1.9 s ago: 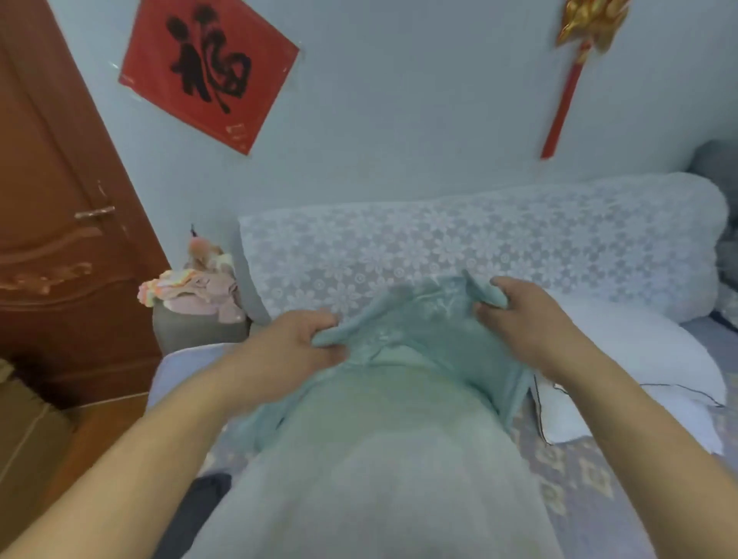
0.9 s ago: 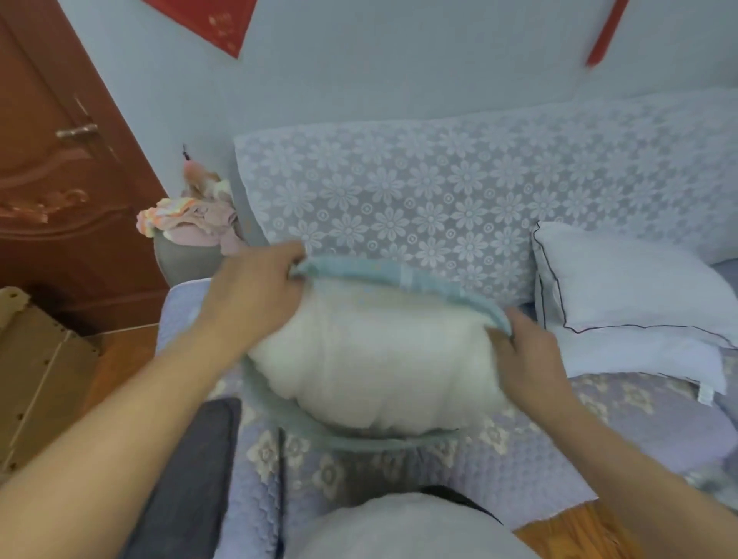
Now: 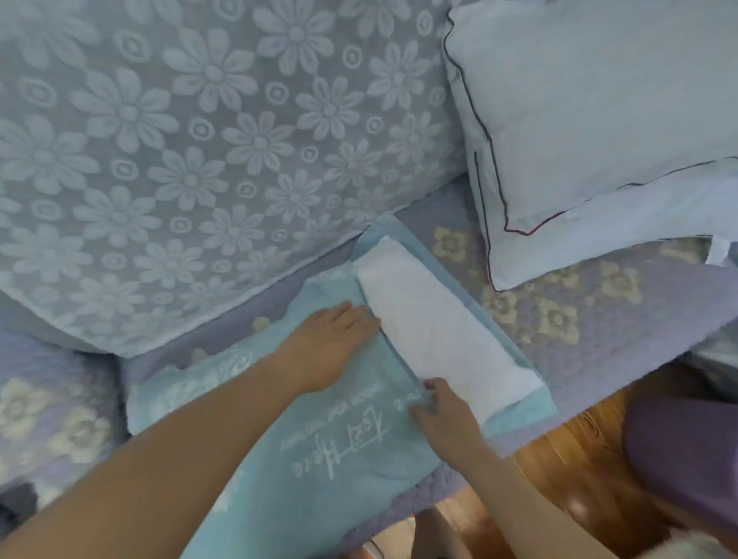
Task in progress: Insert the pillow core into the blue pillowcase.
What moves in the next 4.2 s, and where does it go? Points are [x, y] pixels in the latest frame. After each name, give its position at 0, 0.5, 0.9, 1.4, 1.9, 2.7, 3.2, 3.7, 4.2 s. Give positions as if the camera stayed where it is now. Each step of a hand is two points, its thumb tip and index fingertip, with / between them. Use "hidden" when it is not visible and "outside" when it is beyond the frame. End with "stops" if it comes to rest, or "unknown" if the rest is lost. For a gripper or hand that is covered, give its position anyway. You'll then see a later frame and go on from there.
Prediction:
light blue printed pillowcase: [317, 461] [350, 395] [342, 402] [360, 410] [286, 411] [280, 333] [283, 336] [313, 370] [315, 418]
plain white pillow core: [438, 328] [438, 328] [438, 328] [433, 332] [355, 367] [269, 473] [257, 491] [244, 495] [209, 527]
left hand: [336, 346]/[373, 317] [363, 257]/[361, 253] [362, 264]/[359, 257] [381, 281]/[379, 280] [447, 280]/[456, 277] [234, 519]/[249, 473] [272, 457]/[290, 402] [238, 513]/[203, 487] [232, 488]/[194, 477]
right hand: [411, 409]/[415, 391] [454, 420]/[453, 400] [427, 444]/[433, 430] [500, 340]/[504, 330] [345, 421]/[349, 324] [359, 402]/[363, 368] [324, 388]/[321, 378] [315, 419]/[349, 382] [397, 468]/[400, 446]

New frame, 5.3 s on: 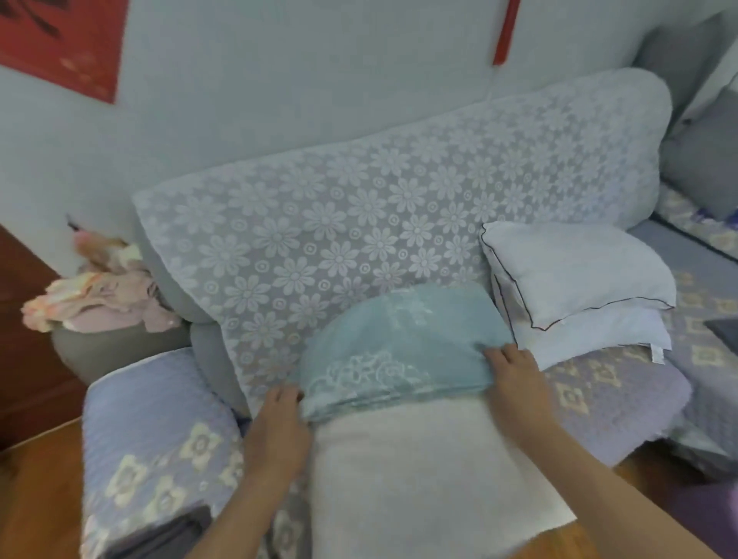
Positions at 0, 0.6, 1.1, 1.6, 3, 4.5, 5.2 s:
light blue printed pillowcase: [398, 352] [401, 369] [397, 389] [394, 361] [429, 386] [408, 382] [431, 393]
plain white pillow core: [415, 473] [434, 467] [428, 475] [419, 486] [436, 516] [415, 503] [431, 502]
left hand: [296, 420]/[303, 407] [312, 396]/[318, 395] [341, 426]/[351, 411] [360, 377]/[352, 349] [427, 409]/[425, 413] [392, 373]/[386, 359] [417, 385]/[408, 386]
right hand: [499, 388]/[482, 354] [486, 371]/[482, 373] [473, 388]/[463, 371] [409, 397]/[406, 379] [449, 386]/[452, 381] [425, 380]/[417, 363] [448, 413]/[420, 358]

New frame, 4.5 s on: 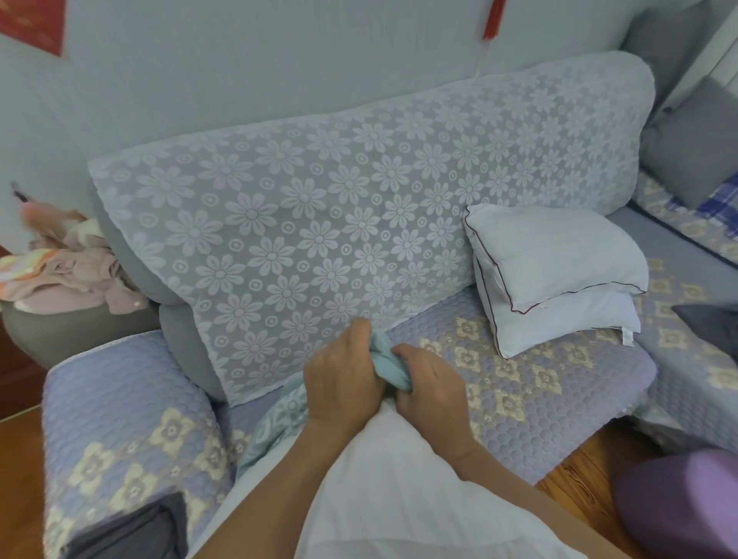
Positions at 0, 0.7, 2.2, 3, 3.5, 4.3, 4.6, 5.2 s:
light blue printed pillowcase: [387, 367] [410, 378] [427, 459] [394, 428] [404, 418] [398, 414] [399, 414] [399, 422]
plain white pillow core: [392, 490] [408, 489] [302, 445] [292, 427] [293, 425] [297, 419] [287, 413] [290, 421]
left hand: [371, 358]/[364, 343] [396, 370]/[387, 371] [350, 402]/[343, 429] [361, 393]/[384, 391] [380, 400]/[381, 393] [380, 397]/[389, 392] [357, 394]/[364, 398] [362, 401]/[375, 402]
right hand: [404, 364]/[397, 347] [428, 399]/[399, 342] [419, 429]/[390, 361] [384, 410]/[363, 380] [397, 415]/[381, 385] [390, 412]/[377, 389] [399, 415]/[382, 396] [403, 419]/[387, 412]

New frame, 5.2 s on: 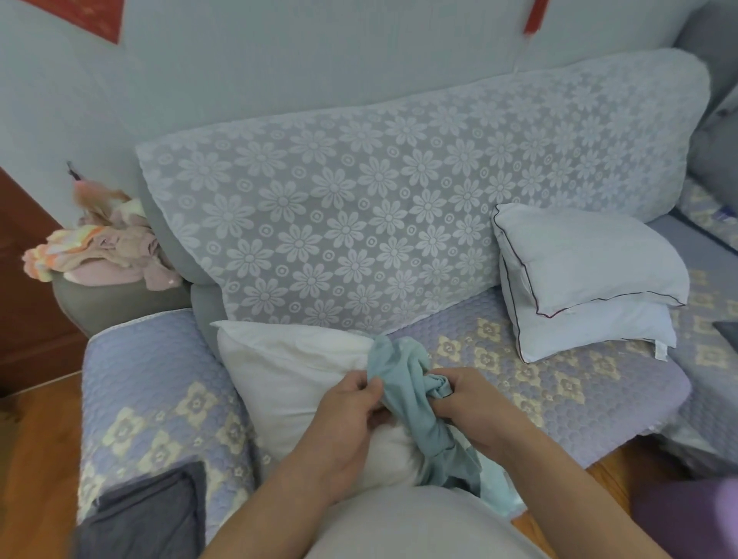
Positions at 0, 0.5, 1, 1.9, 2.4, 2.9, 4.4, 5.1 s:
light blue printed pillowcase: [417, 409] [448, 378] [448, 369] [417, 336] [452, 477] [447, 507] [453, 487] [427, 404]
plain white pillow core: [311, 398] [324, 364] [350, 310] [348, 235] [399, 359] [372, 400] [363, 456] [332, 499]
left hand: [381, 385]/[394, 387] [400, 344]/[409, 340] [398, 285]/[396, 273] [371, 239]/[363, 221] [407, 434]/[408, 451] [382, 441]/[381, 444] [356, 440]/[342, 441] [334, 408]/[350, 385]
right hand: [421, 407]/[405, 398] [462, 334]/[448, 323] [471, 268]/[461, 266] [524, 249]/[514, 231] [537, 523]/[515, 508] [397, 384]/[409, 324] [369, 355]/[367, 361] [356, 479]/[342, 453]

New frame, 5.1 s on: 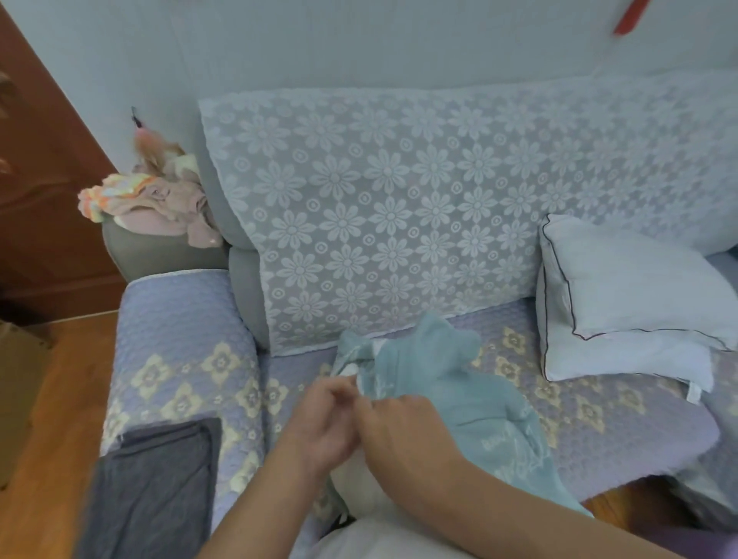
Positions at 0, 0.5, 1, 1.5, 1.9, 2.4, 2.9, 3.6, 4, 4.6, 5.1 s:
light blue printed pillowcase: [467, 409] [458, 446] [446, 431] [452, 411] [467, 400] [501, 398] [433, 399] [409, 379] [411, 388] [412, 387] [409, 394]
plain white pillow core: [360, 484] [381, 490] [392, 490] [418, 441] [435, 410] [451, 379] [436, 393] [412, 416] [404, 423] hidden hidden
left hand: [370, 395]/[389, 375] [376, 404]/[390, 398] [397, 403]/[408, 364] [347, 381]/[367, 391] [416, 405]/[419, 389] [423, 389]/[420, 414] [512, 462]/[472, 483] [402, 445]/[381, 449] [379, 412]/[404, 378] [415, 399]/[399, 391] [354, 390]/[369, 394]
right hand: [384, 469]/[375, 442] [410, 359]/[416, 374] [450, 310]/[445, 301] [490, 288]/[484, 310] [499, 331]/[501, 324] [488, 396]/[503, 368] [426, 398]/[418, 357] [467, 428]/[461, 423] [453, 431]/[426, 422] [479, 438]/[475, 404] [464, 439]/[455, 437]

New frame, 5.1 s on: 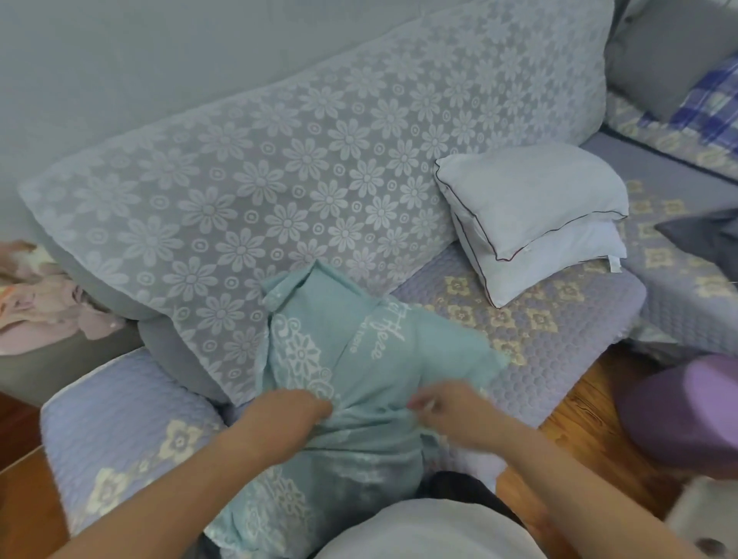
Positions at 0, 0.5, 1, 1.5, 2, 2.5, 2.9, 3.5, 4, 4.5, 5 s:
light blue printed pillowcase: [357, 392] [339, 404] [355, 397] [359, 400] [340, 401] [351, 379] [348, 382] [349, 388] [350, 376] [355, 383] [352, 376]
left hand: [303, 414]/[322, 409] [290, 461]/[314, 446] [281, 446]/[300, 433] [302, 491]/[320, 480] [332, 515]/[350, 508] [318, 456]/[326, 450] [319, 424]/[346, 412] [315, 409]/[325, 412] [325, 389]/[323, 393] [298, 414]/[309, 414] [325, 423]/[320, 425]
right hand: [420, 410]/[414, 412] [448, 319]/[453, 349] [524, 364]/[520, 379] [372, 304]/[383, 291] [307, 289]/[322, 291] [397, 416]/[387, 406] [384, 449]/[354, 422] [392, 421]/[395, 384] [364, 416]/[379, 383] [405, 431]/[401, 439] [347, 457]/[353, 450]

